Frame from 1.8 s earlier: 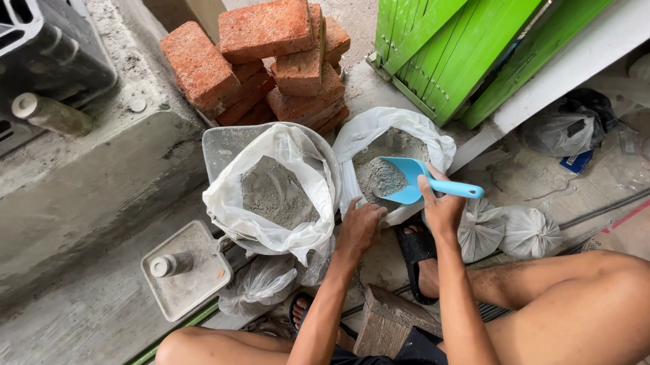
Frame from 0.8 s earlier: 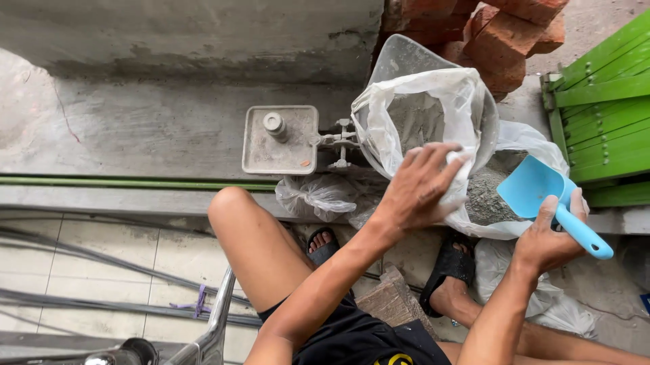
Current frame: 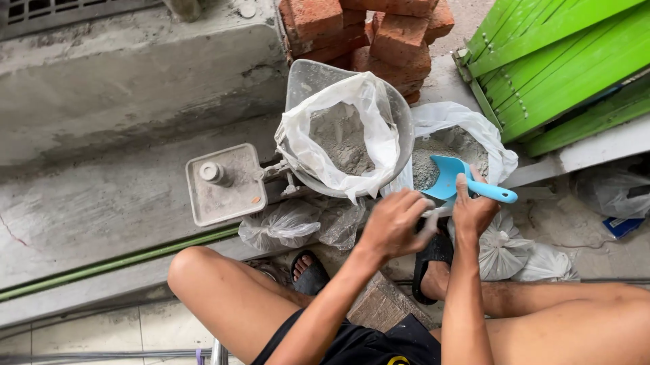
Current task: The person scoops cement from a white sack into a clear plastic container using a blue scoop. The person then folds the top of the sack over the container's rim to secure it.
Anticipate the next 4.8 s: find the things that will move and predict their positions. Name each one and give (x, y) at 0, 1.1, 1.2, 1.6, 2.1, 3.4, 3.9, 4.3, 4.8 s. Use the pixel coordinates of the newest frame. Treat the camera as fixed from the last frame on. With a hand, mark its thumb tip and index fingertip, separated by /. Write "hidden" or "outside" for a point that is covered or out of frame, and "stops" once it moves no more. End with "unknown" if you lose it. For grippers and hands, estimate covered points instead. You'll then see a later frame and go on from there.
blue plastic scoop: (457, 182) (461, 187) (462, 186) (474, 196) (498, 190) (461, 182) (462, 181) (468, 185) (492, 180)
left hand: (432, 216)/(433, 210) (425, 181)/(420, 181) (422, 181)/(416, 177) (416, 205)/(412, 196) (408, 218)/(391, 216) (412, 198)/(407, 168) (420, 183)/(418, 159) (424, 173)/(422, 155) (453, 179)/(459, 163)
right hand: (462, 175)/(474, 168) (472, 181)/(478, 173) (476, 183)/(482, 175) (496, 196)/(500, 191) (514, 188)/(526, 182) (467, 174)/(470, 168) (466, 175)/(469, 169) (476, 180)/(479, 174) (505, 179)/(510, 177)

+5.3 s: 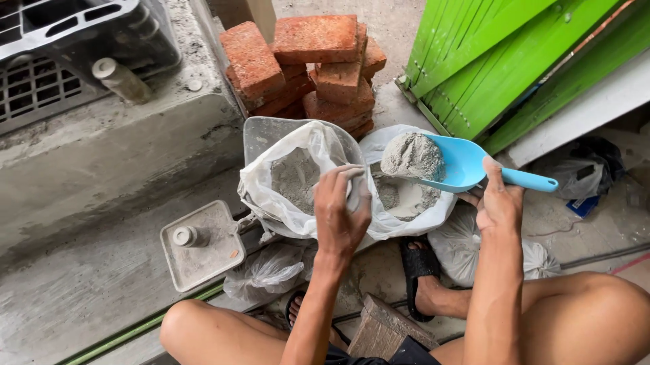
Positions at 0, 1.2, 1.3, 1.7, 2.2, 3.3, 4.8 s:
blue plastic scoop: (463, 166) (339, 167) (341, 167) (321, 171) (327, 177) (435, 167) (421, 175)
small white plastic bag of cement: (301, 178) (312, 178) (313, 178) (316, 179) stops
left hand: (360, 184)/(364, 175) (258, 188)/(257, 189) (261, 191)/(259, 191) (265, 190)/(263, 188) (271, 186)/(271, 186) (266, 189)/(269, 193) (281, 187)/(282, 202)
right hand: (489, 157)/(486, 167) (335, 157)/(343, 146) (339, 153)/(349, 142) (312, 163)/(321, 144) (321, 172)/(323, 154) (467, 171)/(472, 161) (454, 188)/(463, 172)

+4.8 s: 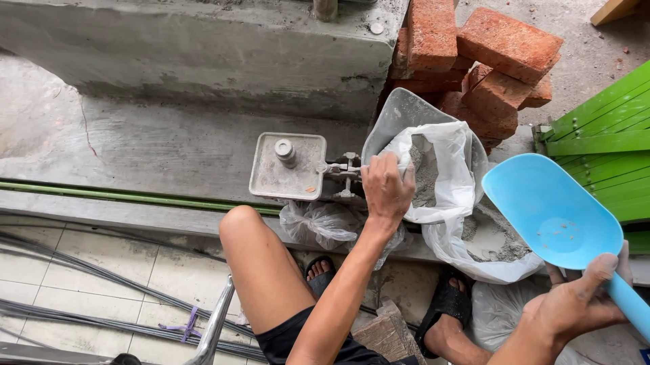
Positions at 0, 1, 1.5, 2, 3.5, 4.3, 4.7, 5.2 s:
blue plastic scoop: (569, 225) (461, 191) (438, 187) (448, 182) (448, 187) (476, 187) (500, 195) (496, 192)
left hand: (411, 159)/(400, 173) (385, 168)/(375, 180) (398, 180)/(393, 183) (379, 176)/(375, 170) (390, 169)/(387, 163) (400, 180)/(385, 160) (416, 203)/(400, 169) (402, 194)/(384, 165)
right hand: (607, 257)/(623, 248) (468, 187)/(484, 174) (449, 182)/(458, 171) (450, 175)/(465, 165) (467, 185)/(474, 175) (500, 191)/(506, 187) (531, 202)/(545, 208) (523, 203)/(530, 192)

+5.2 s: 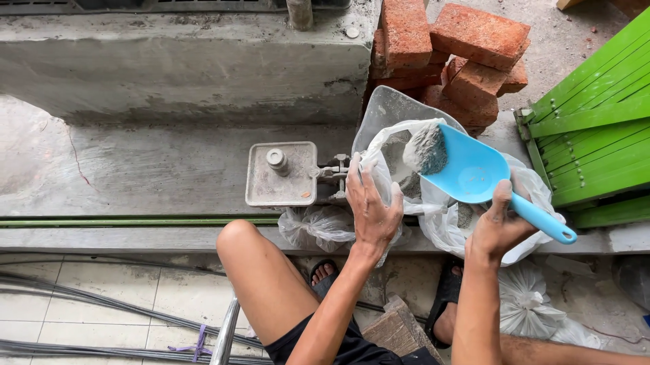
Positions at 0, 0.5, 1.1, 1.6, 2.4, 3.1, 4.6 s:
blue plastic scoop: (481, 175) (475, 176) (473, 177) (463, 180) (457, 179) (437, 177) (460, 173)
left hand: (393, 188)/(372, 161) (397, 191)/(380, 166) (397, 191)/(380, 167) (397, 191)/(380, 166) (390, 192)/(375, 167) (400, 197)/(386, 172) (398, 203)/(382, 179)
right hand: (507, 182)/(513, 172) (498, 181)/(507, 171) (496, 182)/(505, 171) (482, 184)/(497, 175) (472, 182)/(489, 173) (437, 168)/(449, 158) (480, 173)/(486, 165)

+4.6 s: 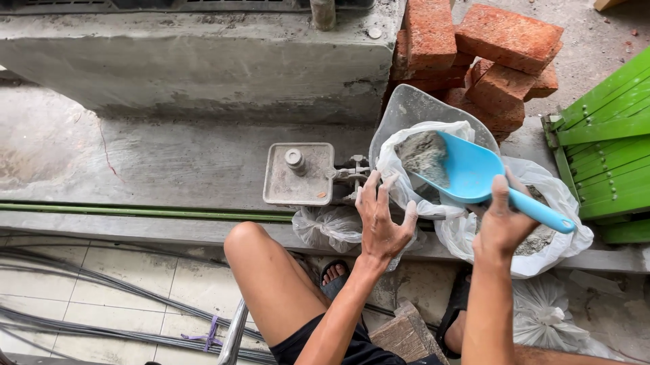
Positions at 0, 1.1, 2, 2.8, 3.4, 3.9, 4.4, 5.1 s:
blue plastic scoop: (479, 178) (476, 176) (480, 173) (486, 182) (482, 185) (484, 181) (443, 173) (456, 173)
small white plastic bag of cement: (425, 170) (421, 170) (411, 169) (417, 173) (412, 178) (416, 176) (416, 173) (413, 170)
left hand: (413, 206)/(397, 180) (396, 146)/(382, 141) (404, 167)/(388, 146) (392, 176)/(389, 153) (401, 188)/(389, 162) (402, 189)/(389, 165) (389, 178)/(385, 164) (402, 185)/(393, 168)
right hand: (500, 179)/(507, 170) (497, 175)/(505, 167) (504, 175)/(516, 168) (506, 185)/(519, 176) (507, 191)/(520, 182) (507, 188)/(521, 178) (443, 167)/(455, 159) (466, 170)/(474, 163)

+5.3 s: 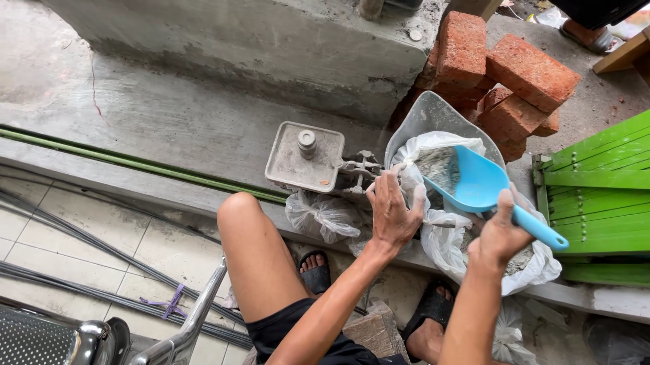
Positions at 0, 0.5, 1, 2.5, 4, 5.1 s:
blue plastic scoop: (487, 189) (510, 192) (511, 192) (518, 201) (523, 273) (508, 251)
small white plastic bag of cement: (435, 174) (434, 178) (430, 179) (442, 175) (414, 178) (414, 178)
left hand: (418, 188)/(403, 167) (412, 190)/(401, 166) (414, 198)/(397, 168) (418, 190)/(411, 173) (454, 246)/(442, 252) (455, 249)/(444, 252)
right hand: (508, 192)/(516, 194) (538, 204)/(541, 197) (540, 206)/(544, 197) (542, 208)/(546, 202) (526, 268)/(537, 267) (497, 259)/(525, 257)

